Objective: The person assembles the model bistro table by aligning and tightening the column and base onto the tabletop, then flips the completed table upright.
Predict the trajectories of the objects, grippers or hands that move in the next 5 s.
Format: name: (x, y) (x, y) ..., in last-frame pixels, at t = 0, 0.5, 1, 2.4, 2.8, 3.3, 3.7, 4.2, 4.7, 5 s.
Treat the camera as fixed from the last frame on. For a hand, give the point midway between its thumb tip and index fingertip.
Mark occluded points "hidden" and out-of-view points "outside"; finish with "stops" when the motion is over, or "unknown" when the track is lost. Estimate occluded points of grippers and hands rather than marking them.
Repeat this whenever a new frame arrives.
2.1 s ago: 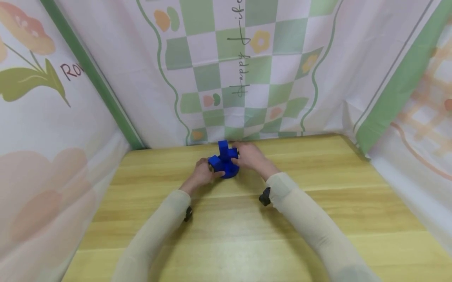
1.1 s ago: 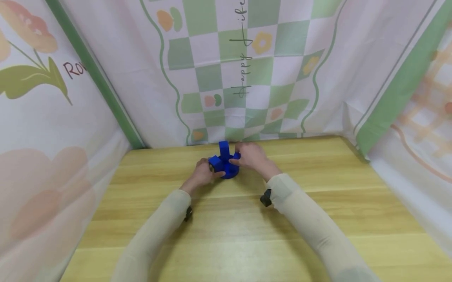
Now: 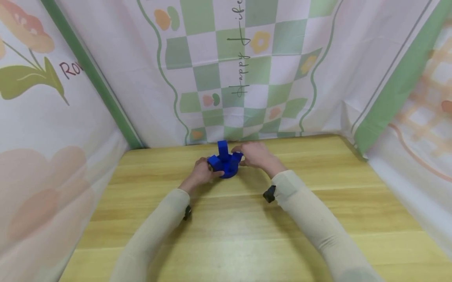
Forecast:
blue round model table: (226, 169) (225, 169) (225, 169) (225, 164) (223, 160) (224, 158) (226, 157) (227, 158) (227, 156) (227, 152)
blue block table leg: (235, 159) (236, 160) (236, 160) (235, 153) (234, 148) (234, 145) (236, 143) (236, 141) stops
left hand: (228, 165) (226, 169) (224, 171) (224, 164) (223, 161) (222, 159) (224, 158) (224, 157) (223, 154) (224, 152)
right hand: (245, 159) (248, 167) (247, 171) (244, 165) (243, 160) (245, 157) (247, 160) (248, 157) (249, 154) (249, 152)

